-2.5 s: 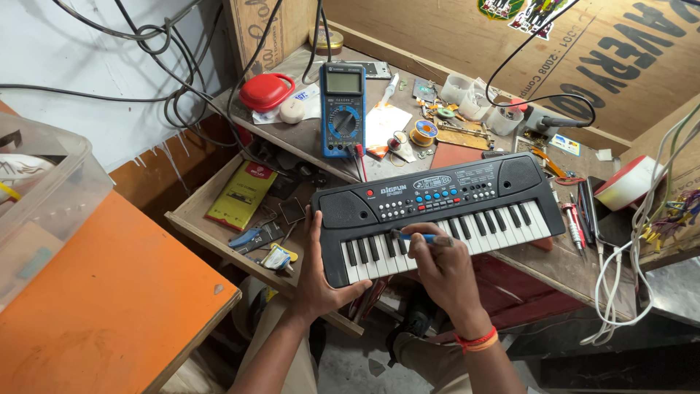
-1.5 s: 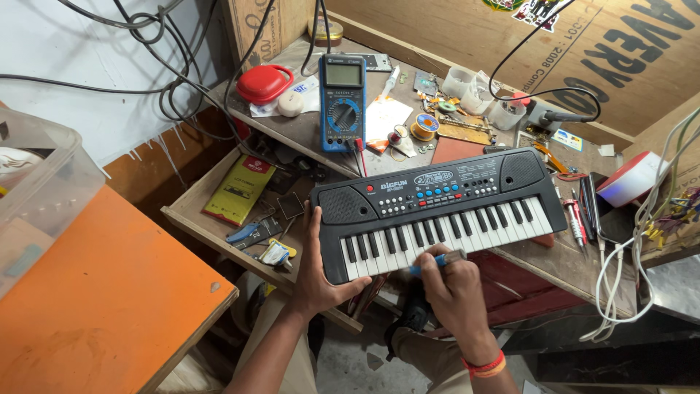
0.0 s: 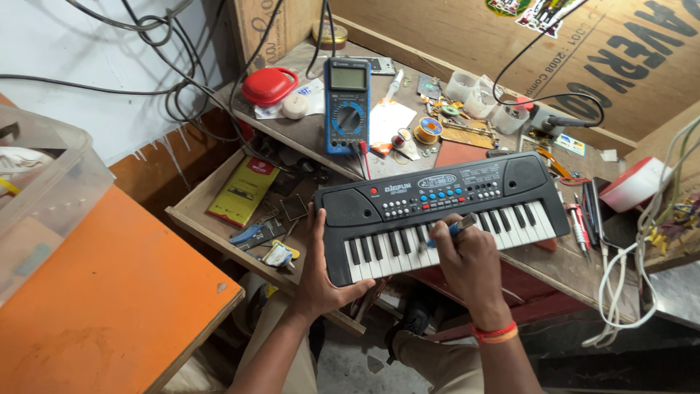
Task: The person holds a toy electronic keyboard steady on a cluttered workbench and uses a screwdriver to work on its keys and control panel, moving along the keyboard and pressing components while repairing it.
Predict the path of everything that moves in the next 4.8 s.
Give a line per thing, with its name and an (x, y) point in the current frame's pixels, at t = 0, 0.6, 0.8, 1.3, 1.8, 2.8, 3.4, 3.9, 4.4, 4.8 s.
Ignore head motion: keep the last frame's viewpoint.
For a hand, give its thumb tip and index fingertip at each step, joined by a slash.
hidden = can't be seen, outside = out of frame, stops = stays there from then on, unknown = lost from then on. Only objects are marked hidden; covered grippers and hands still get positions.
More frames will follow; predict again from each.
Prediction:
blue double-ended brush tool: (448, 232) (461, 254) (471, 259) (466, 236) (459, 233) (457, 254) (471, 228) (471, 242) (436, 227) (423, 264)
right hand: (438, 221)/(435, 234) (450, 245)/(441, 264) (464, 245)/(455, 262) (456, 228)/(445, 234) (448, 222)/(444, 240) (445, 247)/(440, 263) (458, 221)/(452, 236) (459, 235)/(451, 250) (422, 226)/(416, 232) (411, 269)/(418, 279)

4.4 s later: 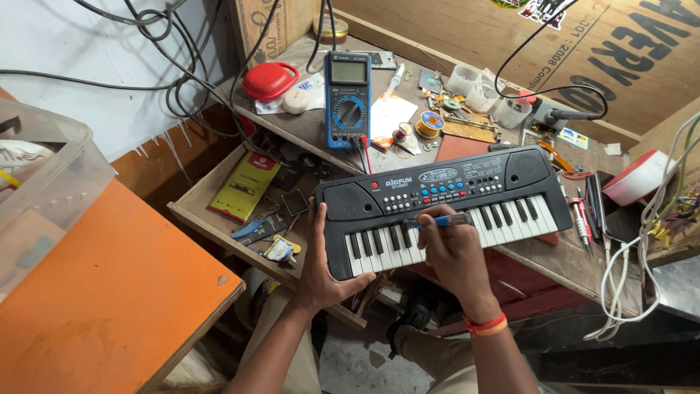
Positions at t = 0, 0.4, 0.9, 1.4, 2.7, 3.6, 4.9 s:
blue double-ended brush tool: (437, 221) (425, 259) (436, 232) (423, 251) (440, 237) (420, 225) (414, 236)
right hand: (423, 220)/(417, 227) (412, 264)/(420, 274) (426, 227)/(421, 241) (410, 252)/(428, 267) (428, 232)/(421, 251) (406, 217)/(406, 233) (400, 238)/(404, 252)

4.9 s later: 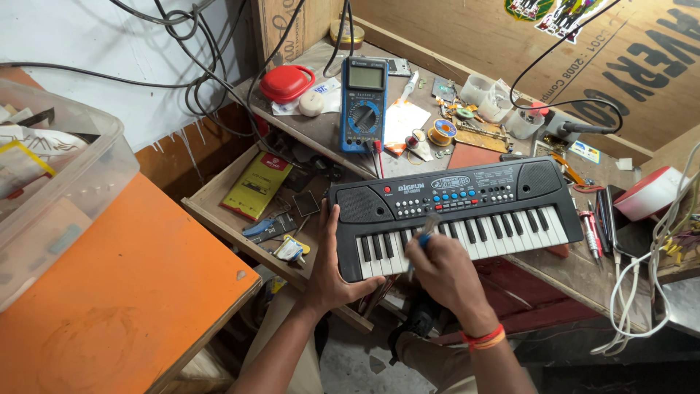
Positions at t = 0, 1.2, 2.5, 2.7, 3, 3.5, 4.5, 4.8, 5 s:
blue double-ended brush tool: (422, 242) (428, 238) (423, 247) (434, 228) (423, 229) (411, 239) (415, 220) (414, 218) (410, 216)
left hand: (382, 280)/(332, 205) (382, 279)/(333, 205) (382, 280)/(332, 205) (383, 280)/(332, 204) (383, 280)/(332, 205) (365, 289)/(331, 206) (358, 283)/(330, 205) (359, 282)/(330, 205) unknown
right hand: (408, 243)/(412, 257) (413, 238)/(410, 254) (414, 244)/(413, 262) (422, 228)/(412, 236) (407, 227)/(404, 247) (397, 239)/(405, 247) (401, 222)/(400, 232) (400, 218)/(402, 231) (394, 216)/(400, 232)

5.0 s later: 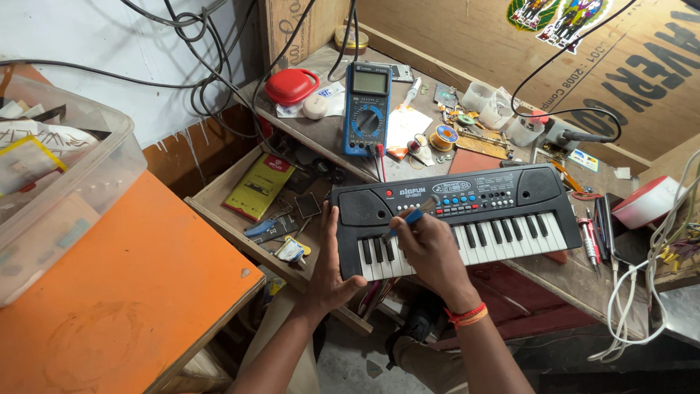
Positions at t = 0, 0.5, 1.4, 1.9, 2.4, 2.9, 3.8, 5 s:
blue double-ended brush tool: (410, 220) (412, 217) (407, 240) (404, 255) (420, 241) (417, 246) (420, 228) (397, 240)
right hand: (395, 219)/(400, 235) (396, 219)/(400, 235) (392, 250)/(397, 260) (391, 262)/(398, 263) (404, 254)/(405, 254) (404, 256)/(407, 259) (406, 240)/(407, 244) (390, 241)/(393, 247)

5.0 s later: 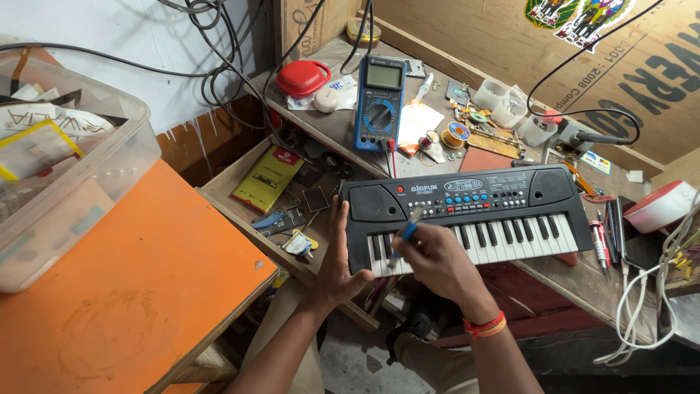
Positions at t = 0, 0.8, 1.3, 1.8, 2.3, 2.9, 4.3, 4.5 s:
blue double-ended brush tool: (405, 236) (401, 218) (396, 243) (401, 247) (406, 245) (400, 254) (388, 217) (382, 237)
right hand: (398, 238)/(400, 244) (387, 227)/(395, 232) (387, 247)/(389, 246) (390, 257)/(396, 259) (395, 260)/(402, 265) (393, 260)/(393, 265) (376, 225)/(380, 227) (371, 252)/(382, 257)

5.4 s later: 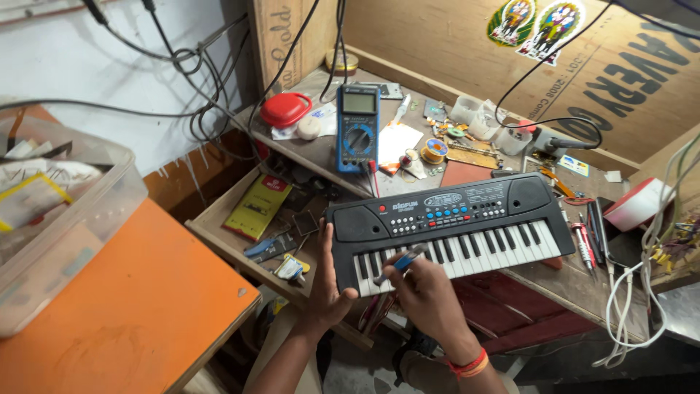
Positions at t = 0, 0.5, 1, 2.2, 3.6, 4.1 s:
blue double-ended brush tool: (401, 264) (468, 226) (479, 238) (475, 232) (482, 242) (492, 252)
left hand: (349, 295)/(327, 224) (363, 305)/(324, 226) (363, 299)/(321, 230) stops
right hand: (385, 274)/(388, 280) (449, 223)/(447, 223) (459, 225)/(460, 224) (461, 223)/(460, 220) (472, 244)/(463, 242) (476, 251)/(467, 253)

